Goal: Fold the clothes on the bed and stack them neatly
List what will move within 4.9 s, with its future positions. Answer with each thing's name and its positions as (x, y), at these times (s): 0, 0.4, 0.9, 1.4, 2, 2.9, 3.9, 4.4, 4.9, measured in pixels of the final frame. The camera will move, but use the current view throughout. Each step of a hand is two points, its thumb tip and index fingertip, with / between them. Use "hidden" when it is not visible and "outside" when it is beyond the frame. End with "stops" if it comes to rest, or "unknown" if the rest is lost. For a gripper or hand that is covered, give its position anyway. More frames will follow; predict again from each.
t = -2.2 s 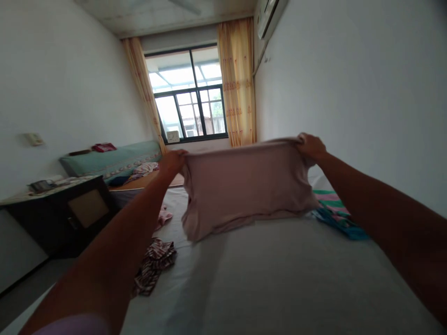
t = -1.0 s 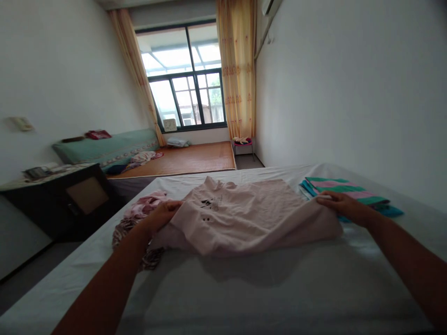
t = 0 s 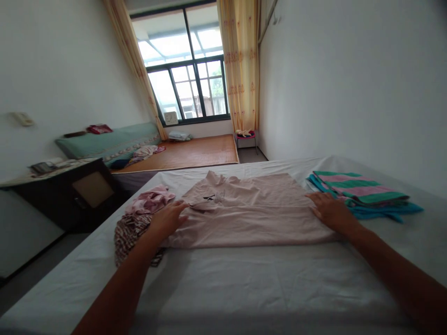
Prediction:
beige-pink shirt: (250, 213) (249, 212) (247, 212) (248, 212) (245, 214) (230, 213) (243, 218) (244, 215) (246, 219)
left hand: (184, 218)/(189, 207) (199, 195)/(205, 187) (203, 205)/(202, 199) (196, 206)/(201, 198) (201, 207)/(206, 202) (204, 208)/(209, 208) (210, 210)/(220, 207) (184, 206)/(188, 206) (192, 200)/(197, 197)
right hand: (309, 208)/(304, 199) (263, 216)/(258, 215) (272, 209)/(268, 201) (298, 200)/(293, 194) (277, 175)/(278, 174) unknown

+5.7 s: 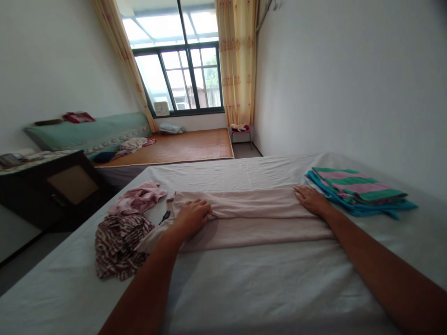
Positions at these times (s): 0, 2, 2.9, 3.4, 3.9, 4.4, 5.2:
beige-pink shirt: (244, 217) (239, 217) (233, 219) (232, 219) (265, 212) (236, 218) (241, 215)
left hand: (206, 218)/(211, 215) (226, 227)/(234, 220) (225, 227)/(233, 219) (226, 226)/(233, 220) (210, 204)/(214, 203) (207, 204)/(210, 204) (231, 228)/(235, 212)
right hand: (297, 195)/(294, 189) (289, 196)/(283, 187) (271, 198)/(279, 206) (264, 206)/(264, 200) (311, 182)/(307, 180) (225, 204)/(220, 193) (250, 194)/(247, 190)

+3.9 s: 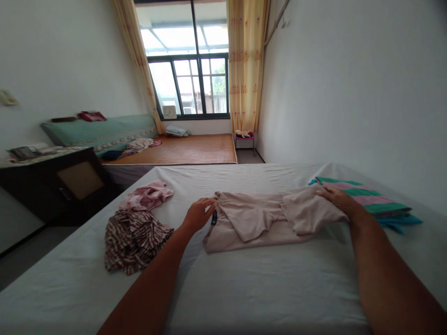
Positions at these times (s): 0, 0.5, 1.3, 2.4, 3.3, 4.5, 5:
beige-pink shirt: (269, 217) (241, 221) (245, 219) (240, 215) (243, 220) (279, 213) (369, 201)
left hand: (217, 205)/(220, 205) (214, 205)/(217, 205) (236, 230)/(241, 215) (236, 225)/(242, 214) (236, 225)/(239, 212) (227, 211)/(229, 207) (227, 212)/(228, 207)
right hand: (316, 190)/(312, 188) (232, 206)/(227, 195) (255, 199)/(252, 194) (236, 228)/(227, 232) (256, 206)/(258, 194) (299, 199)/(296, 193) unknown

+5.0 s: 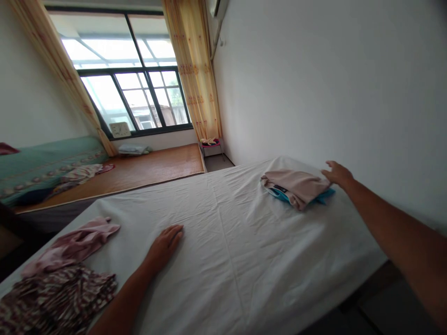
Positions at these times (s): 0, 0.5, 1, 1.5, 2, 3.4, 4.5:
pink T-shirt with coral collar: (75, 245) (75, 245) (74, 249) (78, 247) (187, 225) (225, 222) (234, 239)
left hand: (181, 234)/(184, 227) (181, 238)/(185, 231) (87, 265)/(95, 255) (58, 259)/(53, 263) (177, 208)/(182, 210) (146, 213)/(146, 213) (201, 236)/(205, 233)

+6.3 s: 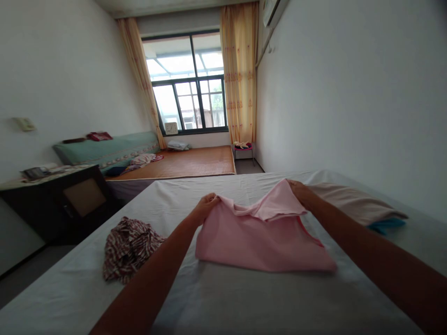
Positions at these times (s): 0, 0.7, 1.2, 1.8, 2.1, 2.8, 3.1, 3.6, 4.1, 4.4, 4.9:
pink T-shirt with coral collar: (260, 234) (249, 234) (249, 233) (245, 218) (245, 217) (245, 222) stops
left hand: (221, 194)/(214, 200) (197, 243)/(201, 234) (210, 247)/(220, 240) (204, 215)/(202, 207) (203, 223)/(208, 221) (204, 229)/(208, 228) (202, 223)/(206, 221) (213, 228)/(216, 219) stops

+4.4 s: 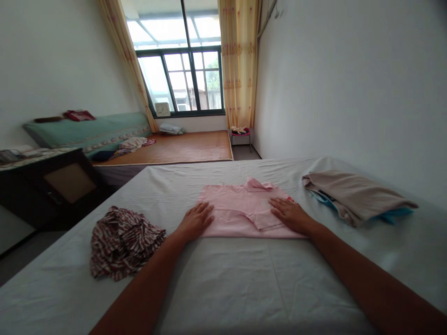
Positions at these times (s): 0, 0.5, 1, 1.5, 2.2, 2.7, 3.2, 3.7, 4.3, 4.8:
left hand: (212, 218)/(213, 207) (212, 218)/(213, 207) (211, 218)/(213, 208) (204, 210)/(208, 206) (211, 192)/(212, 188) (199, 204)/(202, 203) (202, 210)/(209, 207) (206, 205)/(205, 212) (199, 203)/(200, 199) (205, 205)/(204, 205)
right hand: (272, 211)/(267, 202) (278, 204)/(275, 198) (271, 191)/(264, 188) (276, 216)/(277, 220) (280, 211)/(278, 212) (277, 211)/(275, 212) (281, 216)/(273, 217) (293, 204)/(283, 205) (283, 205)/(277, 201) (283, 206)/(276, 204)

